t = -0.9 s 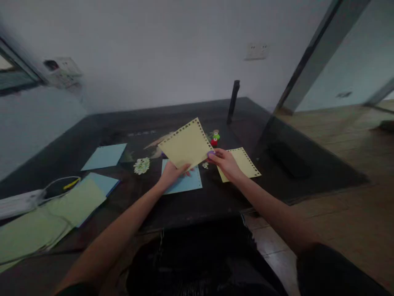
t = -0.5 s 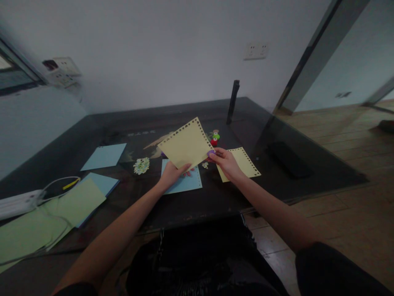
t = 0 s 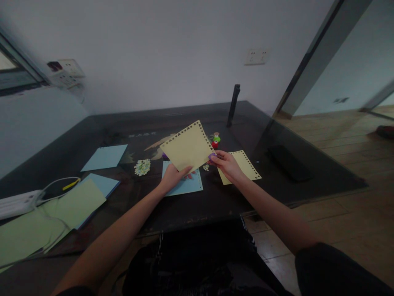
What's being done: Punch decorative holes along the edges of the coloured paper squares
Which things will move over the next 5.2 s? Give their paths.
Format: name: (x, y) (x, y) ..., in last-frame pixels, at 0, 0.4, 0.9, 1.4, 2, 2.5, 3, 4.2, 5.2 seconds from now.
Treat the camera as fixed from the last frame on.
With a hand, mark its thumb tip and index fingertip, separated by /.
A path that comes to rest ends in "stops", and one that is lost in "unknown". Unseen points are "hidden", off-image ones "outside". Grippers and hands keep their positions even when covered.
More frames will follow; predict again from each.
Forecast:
yellow punched paper square: (188, 148) (187, 148) (183, 145) (181, 144) (182, 144) (181, 144) (185, 145) (192, 148) (206, 143)
purple craft punch: (212, 157) (210, 158) (208, 160) (212, 159) (210, 161) (214, 156) (228, 140) (223, 144) (223, 144)
left hand: (192, 167)/(193, 171) (191, 166)/(191, 171) (187, 164)/(188, 169) (185, 162)/(186, 168) (186, 162)/(187, 168) (186, 163)/(187, 168) (184, 161)/(184, 167) (188, 165)/(185, 168) (190, 156)/(180, 145)
right hand: (211, 157)/(211, 156) (209, 159)/(209, 157) (209, 158)/(207, 159) (214, 152)/(209, 159) (210, 157)/(210, 163) (213, 153)/(211, 154) (223, 143)/(224, 138) (208, 153)/(209, 155) (221, 152)/(221, 151)

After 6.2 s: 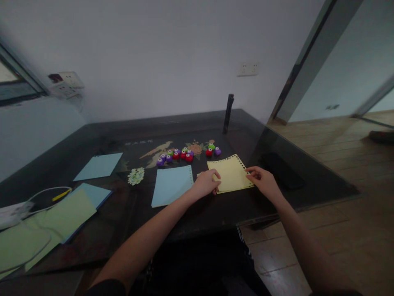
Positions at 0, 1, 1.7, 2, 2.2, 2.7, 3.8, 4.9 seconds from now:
blue punched paper square: (173, 185) (173, 185) (173, 185) (173, 185) (173, 185) (173, 185) (172, 187) (177, 164)
left hand: (221, 183)/(221, 180) (218, 186)/(219, 185) (221, 194)/(221, 186) (220, 193)/(222, 188) (216, 189)/(218, 184) (174, 176)/(176, 168) (178, 179)/(178, 170) (171, 167)/(171, 167)
right hand: (247, 175)/(246, 172) (247, 177)/(244, 177) (247, 177)/(245, 176) (247, 176)/(246, 176) (247, 174)/(246, 174) (192, 170)/(190, 167) (189, 175)/(186, 170) (194, 161)/(195, 164)

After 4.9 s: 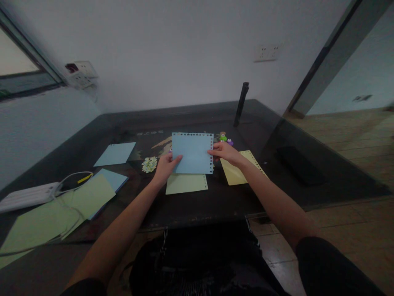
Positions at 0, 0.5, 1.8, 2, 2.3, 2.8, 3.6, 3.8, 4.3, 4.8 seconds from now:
blue punched paper square: (193, 153) (193, 153) (213, 149) (219, 143) (220, 143) (217, 143) (226, 132) stops
purple craft punch: (173, 151) (173, 151) (173, 151) (173, 151) (172, 151) (171, 146) (210, 157) (210, 159) (213, 161) (214, 161)
left hand: (183, 157)/(182, 158) (183, 157)/(183, 158) (172, 152)/(173, 147) (171, 151)/(170, 144) (174, 156)/(173, 150) (176, 150)/(173, 143) (208, 158)/(208, 154) (211, 160)/(210, 155) stops
right hand: (206, 152)/(207, 155) (206, 156)/(206, 157) (223, 155)/(223, 154) (227, 152)/(228, 152) (227, 152)/(227, 151) (224, 155)/(224, 151) (223, 149)/(224, 147) stops

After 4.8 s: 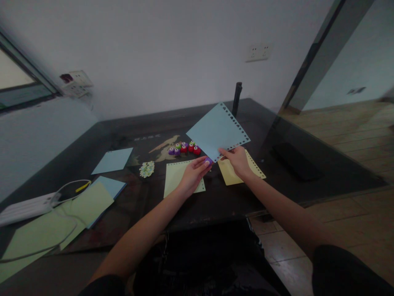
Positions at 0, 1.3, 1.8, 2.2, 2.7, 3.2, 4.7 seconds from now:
right hand: (218, 149)/(219, 148) (213, 157)/(217, 160) stops

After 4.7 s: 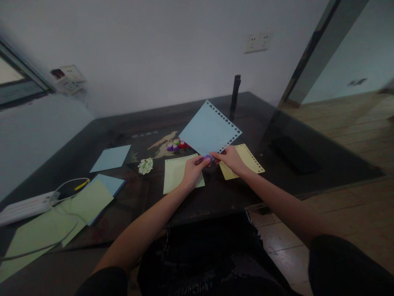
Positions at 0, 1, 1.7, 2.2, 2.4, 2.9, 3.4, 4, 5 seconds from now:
blue punched paper square: (210, 132) (212, 130) (217, 127) (224, 122) (236, 113) (253, 119) (251, 120) (239, 126) (230, 142)
purple craft punch: (208, 158) (207, 158) (204, 158) (203, 154) (203, 150) (215, 142) (218, 139) hidden hidden
left hand: (212, 159)/(212, 157) (211, 160)/(209, 157) (201, 154)/(206, 158) (203, 152)/(206, 157) (206, 149)/(206, 154) (217, 146)/(213, 144) (219, 142)/(216, 139) (206, 125)/(211, 130) (211, 151)/(207, 147)
right hand: (209, 154)/(213, 156) (212, 151)/(215, 154) (214, 148)/(219, 153) (219, 143)/(223, 147) (227, 136)/(230, 141) (244, 140)/(245, 143) (243, 140)/(245, 144) (239, 144)/(239, 147) (244, 143)/(245, 142)

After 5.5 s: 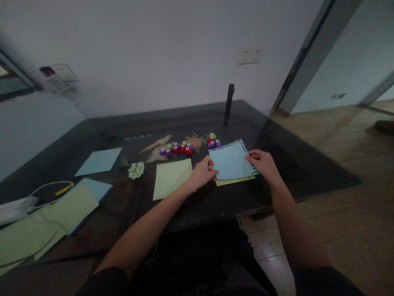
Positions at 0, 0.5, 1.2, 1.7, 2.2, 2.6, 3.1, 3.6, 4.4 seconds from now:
left hand: (218, 172)/(213, 167) (218, 176)/(216, 172) (223, 187)/(221, 166) (223, 186)/(221, 165) (204, 168)/(205, 160) (172, 168)/(170, 159) (172, 173)/(171, 160) (172, 173)/(171, 162) (167, 169)/(167, 163)
right hand: (245, 157)/(247, 156) (243, 162)/(244, 159) (243, 162)/(243, 159) (244, 163)/(244, 158) (240, 156)/(240, 153) (191, 157)/(190, 156) (188, 166)/(186, 158) (188, 164)/(185, 160) (186, 162)/(188, 162)

